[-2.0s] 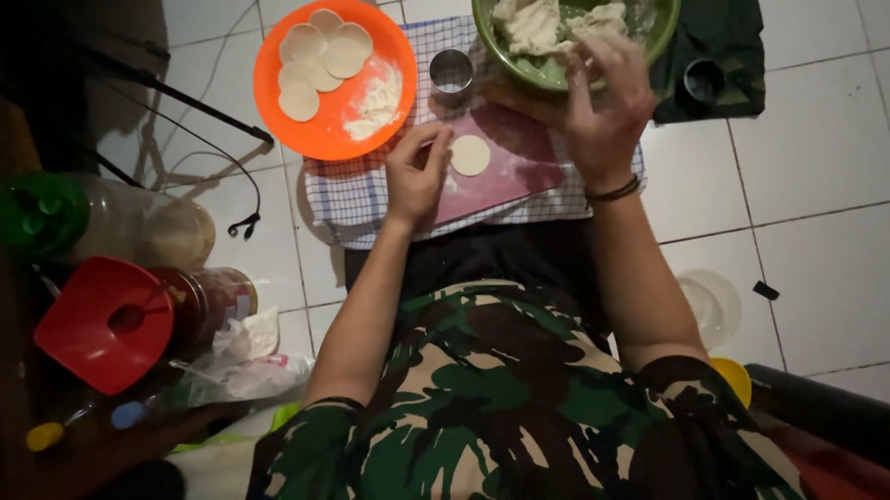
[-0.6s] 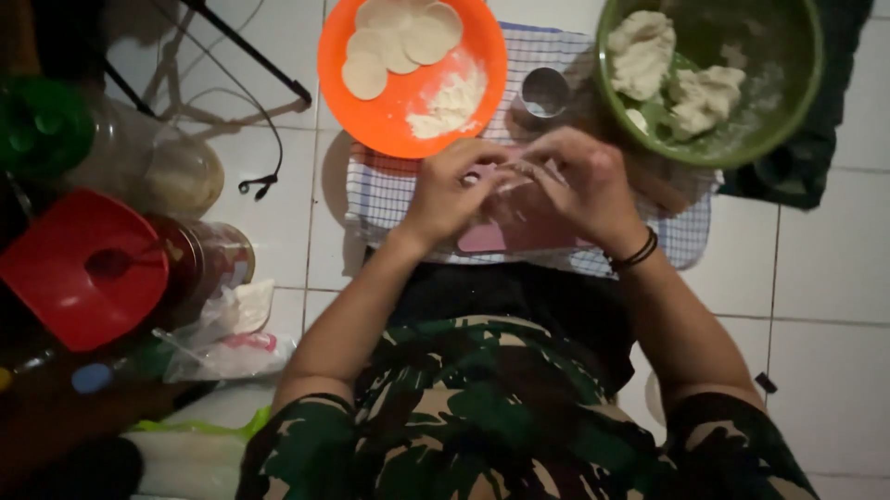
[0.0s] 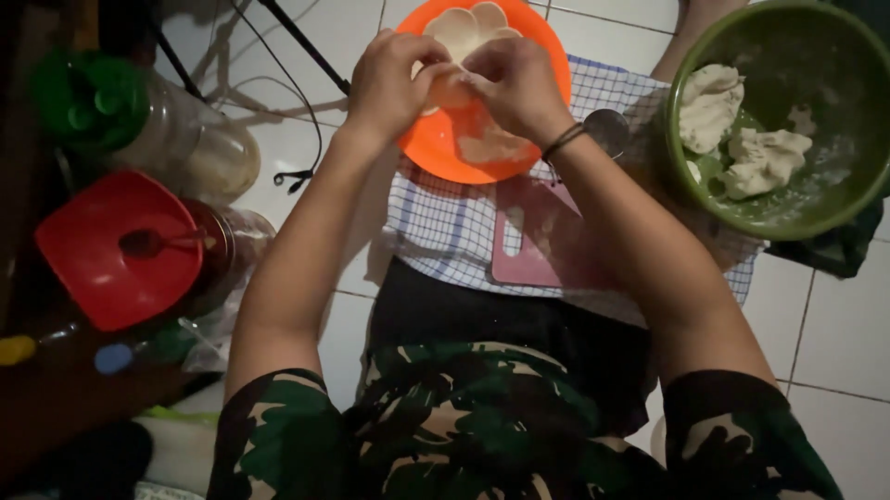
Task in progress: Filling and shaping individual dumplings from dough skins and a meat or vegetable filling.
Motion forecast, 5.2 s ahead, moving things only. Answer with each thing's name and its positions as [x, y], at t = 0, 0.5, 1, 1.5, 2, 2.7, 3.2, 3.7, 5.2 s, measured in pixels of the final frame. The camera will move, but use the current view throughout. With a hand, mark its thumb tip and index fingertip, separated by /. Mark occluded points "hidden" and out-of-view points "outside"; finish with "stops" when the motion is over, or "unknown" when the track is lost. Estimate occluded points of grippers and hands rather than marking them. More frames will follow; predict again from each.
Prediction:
round dumpling wrapper: [451, 83] [464, 79] [477, 85] [493, 91] stops
left hand: [442, 68]/[443, 69] [457, 63]/[452, 57] [597, 94]/[602, 84] [749, 159]/[763, 145] [736, 191]/[734, 166] [750, 190]/[741, 175] [740, 200]/[734, 171] [718, 136]/[732, 127] [841, 133]/[845, 128]
right hand: [471, 81]/[471, 75] [483, 67]/[476, 62] [619, 139]/[622, 109] [836, 184]/[838, 174] [785, 201]/[829, 173] [817, 193]/[823, 193] [840, 229]/[842, 179] [821, 180]/[809, 166] [839, 143]/[846, 129]

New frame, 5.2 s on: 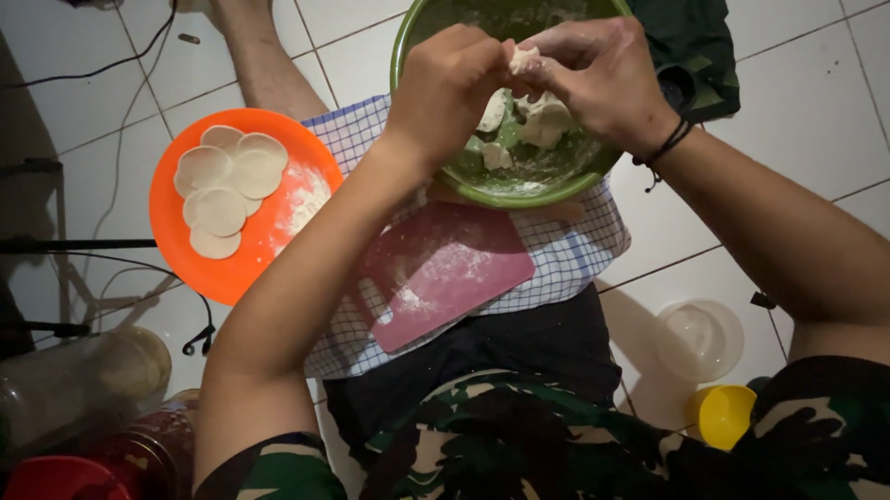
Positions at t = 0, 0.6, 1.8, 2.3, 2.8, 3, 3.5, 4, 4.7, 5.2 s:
small piece of dough: [523, 60] [522, 39] [479, 30] [480, 26] [479, 33] [479, 36] [479, 35] [483, 46] [483, 48] [491, 29]
left hand: [510, 65]/[507, 60] [521, 80]/[506, 6] [483, 54]/[482, 21] [479, 49]/[482, 20] [479, 53]/[480, 29] [477, 56]/[480, 32] [476, 57]/[484, 29] [481, 64]/[484, 24] [500, 87]/[506, 5] [491, 52]/[490, 30]
right hand: [519, 70]/[516, 56] [530, 49]/[522, 31] [514, 80]/[508, 57] [498, 125]/[496, 107] [498, 126]/[501, 117] [502, 124]/[503, 117] [500, 75]/[501, 62] [490, 66]/[481, 48] [495, 42]/[488, 25] [508, 33]/[497, 18]

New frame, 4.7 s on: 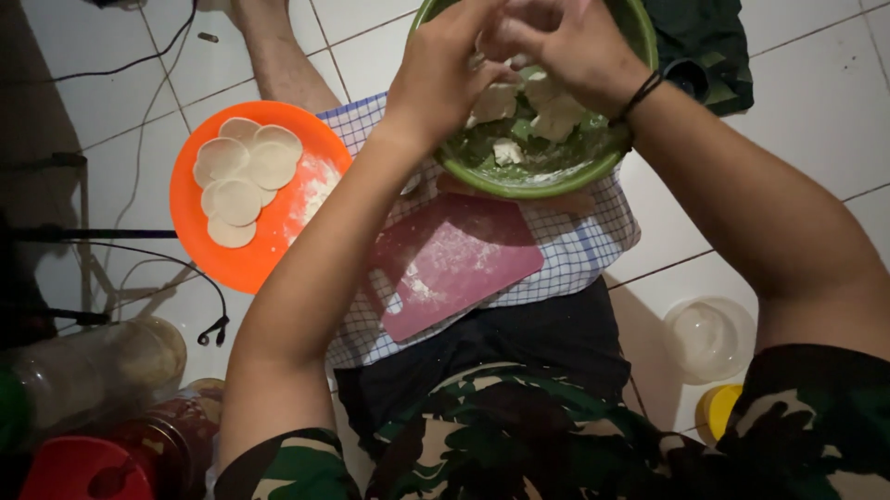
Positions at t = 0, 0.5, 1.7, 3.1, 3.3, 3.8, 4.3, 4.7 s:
small piece of dough: [487, 39] [494, 19] [481, 21] [427, 247] [427, 251] [431, 247] [434, 251] [424, 249]
left hand: [504, 78]/outside [494, 43]/[493, 20] [481, 38]/[481, 13] [431, 254]/[421, 241] [437, 253]/[429, 243] [437, 251]/[428, 243] [442, 260]/[428, 247] [436, 253]/[424, 242]
right hand: [499, 33]/[492, 16] [511, 23]/[500, 9] [480, 125]/[459, 118] [431, 236]/[427, 232] [441, 248]/[433, 246] [442, 248]/[437, 244] [440, 253]/[440, 246] [440, 261]/[432, 247]

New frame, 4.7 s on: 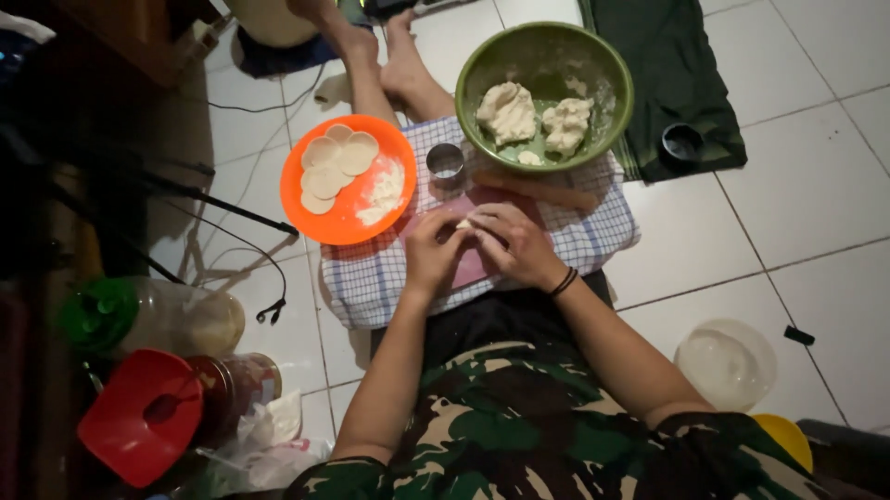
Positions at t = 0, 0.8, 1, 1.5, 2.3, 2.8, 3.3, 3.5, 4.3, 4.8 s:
small piece of dough: [464, 224] [469, 218] [467, 217] [473, 215] [469, 210] [466, 206] [465, 222] [465, 210] [461, 200] [462, 208]
left hand: [473, 231]/[465, 219] [466, 219]/[461, 205] [463, 217]/[459, 208] [468, 219]/[466, 203] [471, 219]/[467, 193] [469, 220]/[460, 193] [469, 222]/[460, 205] [470, 216]/[463, 201] [464, 210]/[455, 185] [474, 214]/[465, 196]
right hand: [478, 233]/[472, 221] [473, 222]/[467, 213] [473, 220]/[466, 212] [474, 222]/[466, 205] [474, 217]/[466, 196] [469, 221]/[463, 193] [476, 225]/[466, 214] [473, 216]/[464, 202] [475, 205]/[467, 195] [471, 223]/[461, 197]

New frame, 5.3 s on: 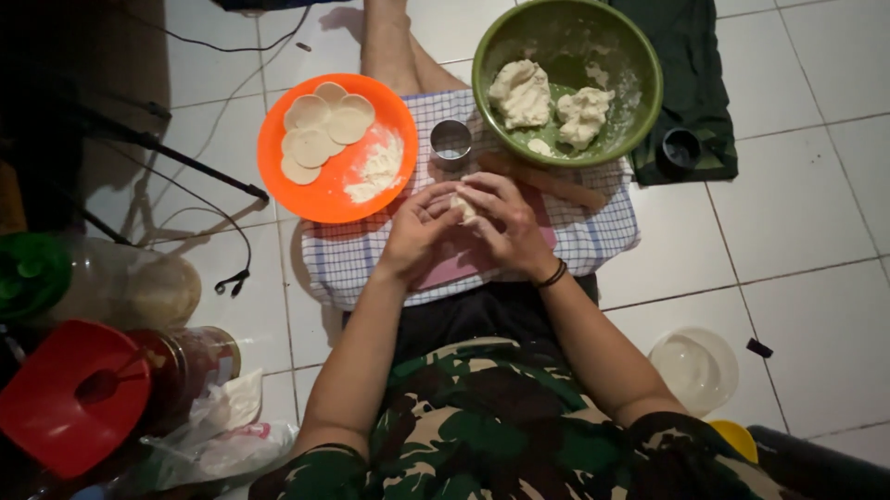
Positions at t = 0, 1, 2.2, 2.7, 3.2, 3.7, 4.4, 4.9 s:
left hand: [462, 209]/[460, 181] [465, 210]/[464, 186] [469, 211]/[455, 180] [474, 224]/[458, 180] [474, 227]/[463, 184] [469, 221]/[463, 183] [469, 219]/[466, 186] [460, 213]/[461, 186]

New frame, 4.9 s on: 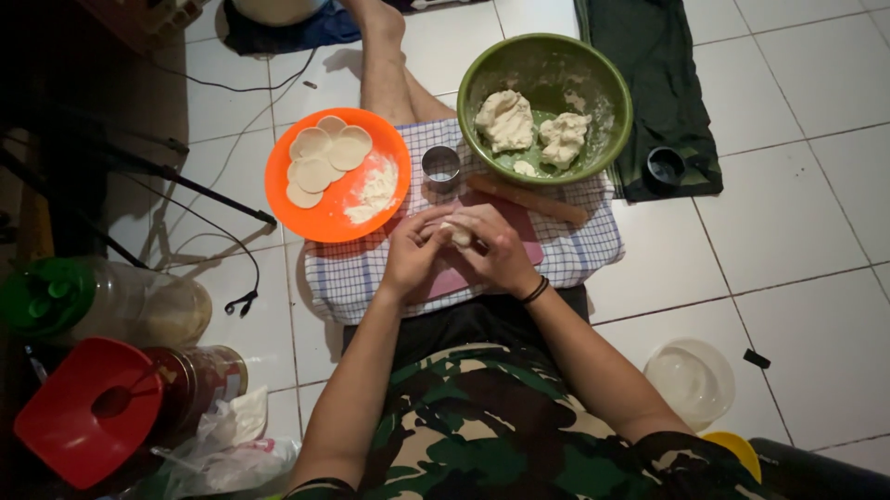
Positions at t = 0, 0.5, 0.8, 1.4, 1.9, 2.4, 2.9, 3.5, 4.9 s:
small piece of dough: [456, 233] [455, 219] [460, 212] [461, 213] [464, 212] [453, 217] stops
left hand: [451, 227]/[452, 201] [452, 220]/[448, 209] [454, 216]/[451, 204] [456, 217]/[456, 213] [458, 212]/[459, 205] [452, 211]/[449, 204] [450, 206]/[448, 193] [456, 216]/[459, 200] [447, 207]/[457, 190]
right hand: [454, 241]/[449, 219] [462, 231]/[459, 214] [471, 220]/[468, 203] [461, 227]/[463, 200] [465, 220]/[465, 196] [455, 230]/[454, 204] [459, 228]/[469, 181] [453, 230]/[460, 188] [458, 223]/[459, 181]

